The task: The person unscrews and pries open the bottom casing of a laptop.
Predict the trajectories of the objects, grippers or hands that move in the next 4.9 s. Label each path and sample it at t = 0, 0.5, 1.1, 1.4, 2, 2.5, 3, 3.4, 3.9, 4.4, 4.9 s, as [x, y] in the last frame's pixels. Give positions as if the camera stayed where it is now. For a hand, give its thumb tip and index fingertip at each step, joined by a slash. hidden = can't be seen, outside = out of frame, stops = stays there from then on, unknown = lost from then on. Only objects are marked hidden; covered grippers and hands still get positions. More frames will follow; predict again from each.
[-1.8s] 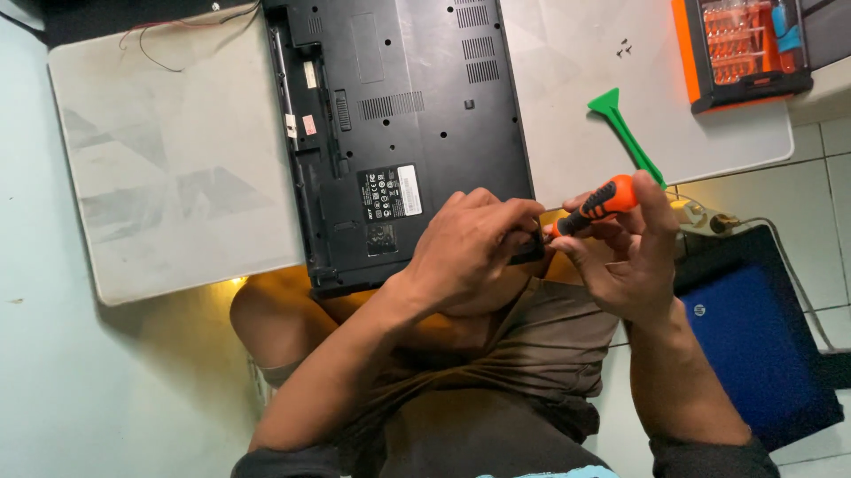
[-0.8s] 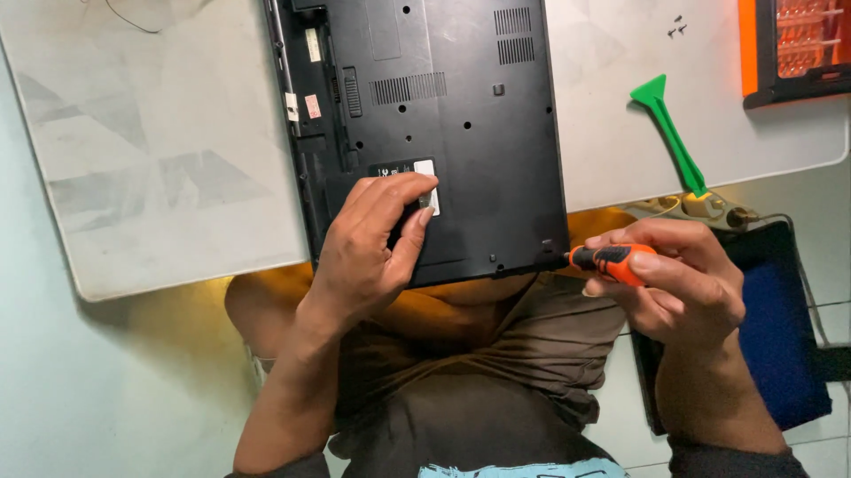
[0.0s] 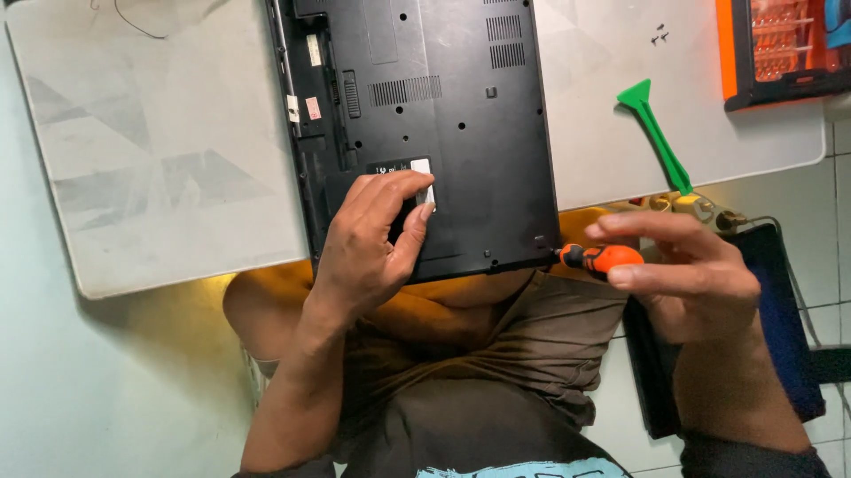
left hand: [426, 208]/[427, 181] [460, 243]/[452, 197] [476, 276]/[485, 211] [473, 274]/[485, 207] [476, 276]/[483, 209] [534, 278]/[531, 208] [557, 262]/[572, 235] [565, 253]/[559, 242] [560, 263]/[579, 234] [561, 265]/[565, 245] [558, 258]/[569, 235]
right hand: [609, 278]/[615, 271] [611, 270]/[627, 258] [603, 267]/[605, 253] [610, 301]/[599, 271] [594, 264]/[603, 257] [609, 254]/[606, 235] [590, 284]/[614, 248] [592, 288]/[617, 245] [611, 276]/[622, 249] [600, 308]/[620, 250] [602, 277]/[614, 248]

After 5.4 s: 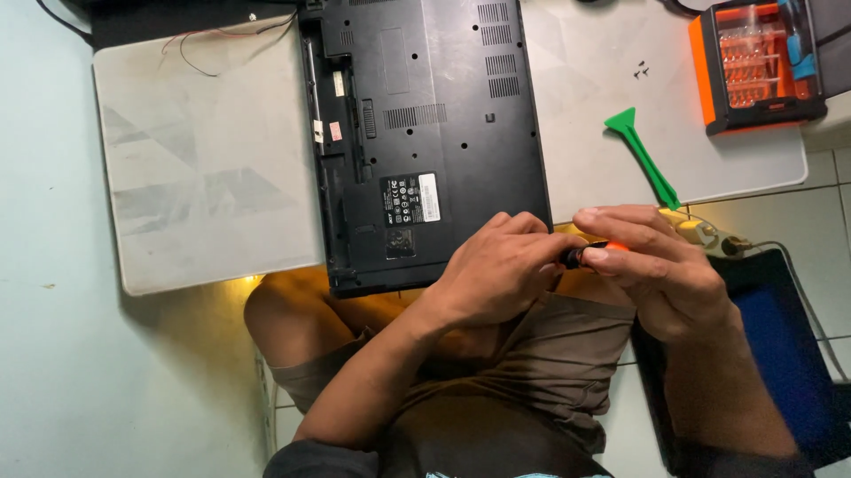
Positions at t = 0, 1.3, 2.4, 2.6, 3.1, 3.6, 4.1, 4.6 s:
left hand: [555, 274]/[577, 246] [555, 273]/[572, 237] [552, 262]/[561, 244] [553, 261]/[557, 243] [558, 270]/[578, 234] [555, 260]/[553, 248] [564, 268]/[552, 246] [564, 269]/[555, 240]
right hand: [605, 270]/[591, 254] [599, 280]/[601, 225] [592, 299]/[601, 240] [583, 289]/[604, 236] [603, 260]/[600, 228] [588, 292]/[601, 240] [594, 265]/[591, 240] [590, 262]/[601, 243]

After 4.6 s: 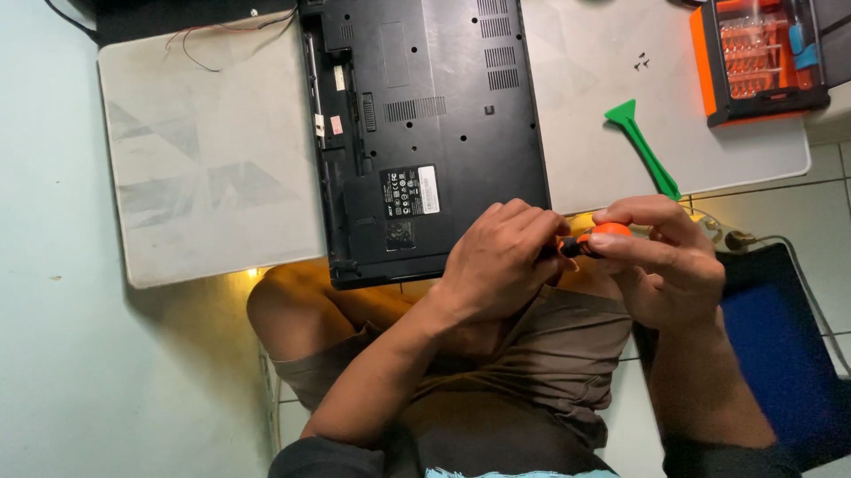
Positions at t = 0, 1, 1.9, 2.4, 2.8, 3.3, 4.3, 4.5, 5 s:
left hand: [565, 264]/[555, 235] [555, 261]/[555, 243] [555, 259]/[548, 243] [555, 264]/[569, 237] [561, 258]/[555, 237] [557, 261]/[572, 231] [555, 266]/[568, 224] stops
right hand: [591, 256]/[601, 237] [580, 269]/[587, 249] [596, 279]/[595, 237] [605, 275]/[594, 239] [587, 254]/[593, 241] [596, 266]/[591, 233] [587, 280]/[597, 240] [594, 257]/[595, 242] [593, 271]/[597, 232]

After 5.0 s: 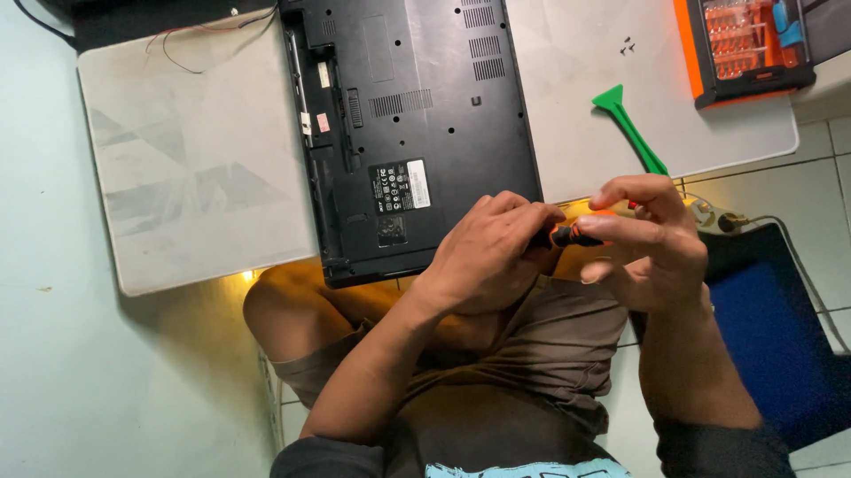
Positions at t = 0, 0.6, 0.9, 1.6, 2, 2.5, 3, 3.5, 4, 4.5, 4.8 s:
left hand: [551, 254]/[558, 216] [538, 255]/[559, 212] [537, 254]/[560, 214] [544, 252]/[547, 227] [533, 257]/[561, 215] [550, 251]/[554, 228] stops
right hand: [585, 259]/[588, 219] [581, 267]/[584, 220] [587, 237]/[586, 230] [576, 266]/[585, 228] [589, 230]/[583, 220] [596, 267]/[585, 208] [585, 253]/[589, 208] [590, 266]/[587, 216] [593, 232]/[585, 210] [585, 247]/[591, 220] [598, 231]/[586, 204]

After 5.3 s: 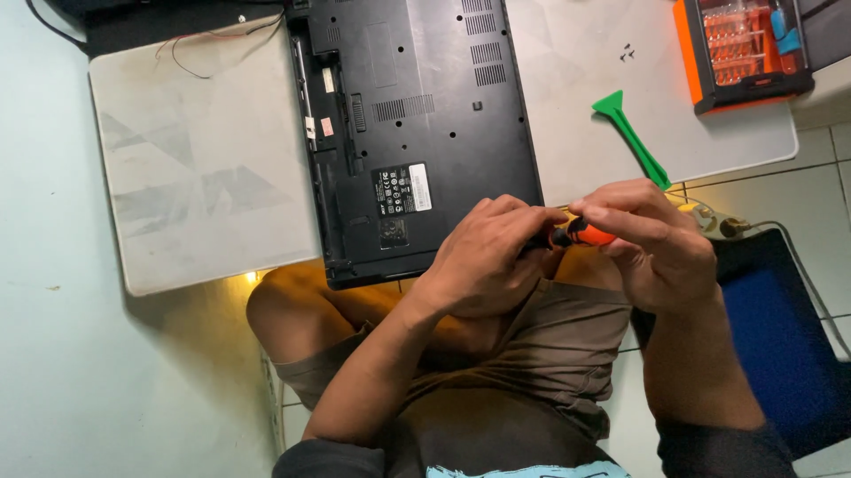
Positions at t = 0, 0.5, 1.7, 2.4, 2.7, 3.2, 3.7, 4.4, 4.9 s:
black laptop: [418, 127] [418, 127] [418, 127] [418, 127] [418, 127] [418, 127] [436, 132] [364, 175] [362, 174]
orange and black screwdriver: [578, 232] [578, 232] [633, 151] [680, 139] [632, 168] [593, 131] [612, 139] stops
left hand: [551, 257]/[564, 218] [543, 259]/[563, 212] [545, 249]/[530, 188] [594, 84]/[575, 77] [600, 68]/[591, 50] [459, 173]/[447, 137] [379, 245]/[326, 207] [256, 239]/[204, 213] [301, 260]/[207, 259]
right hand: [589, 229]/[584, 216] [586, 246]/[587, 227] [608, 169]/[690, 104] [663, 148]/[720, 112] [619, 187]/[666, 132] [578, 146]/[594, 106] [538, 193]/[555, 151] [497, 160]/[507, 120] [482, 110]/[516, 65]

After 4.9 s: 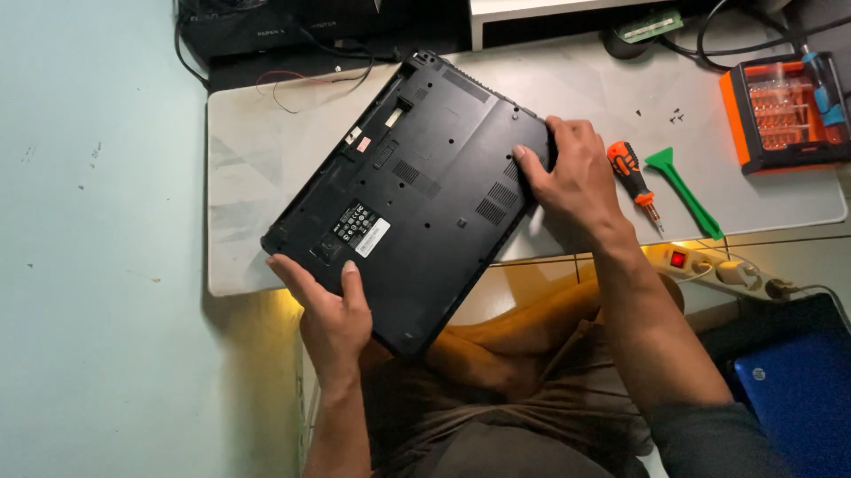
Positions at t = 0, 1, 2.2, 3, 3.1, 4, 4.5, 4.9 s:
black laptop: [414, 197] [460, 176] [458, 181] [470, 172] [474, 172] [460, 169] [457, 174] [453, 172]
left hand: [350, 267]/[272, 258] [359, 243]/[317, 206] [383, 295]/[317, 220] [373, 282]/[322, 214] [371, 281]/[323, 210] [376, 293]/[318, 222] [385, 296]/[326, 232] [386, 287]/[323, 228]
right hand: [519, 152]/[551, 118] [574, 260]/[611, 202] [587, 252]/[597, 236] [588, 270]/[609, 241] [589, 277]/[609, 250] [576, 289]/[603, 231] [587, 290]/[620, 226] [580, 286]/[608, 231]

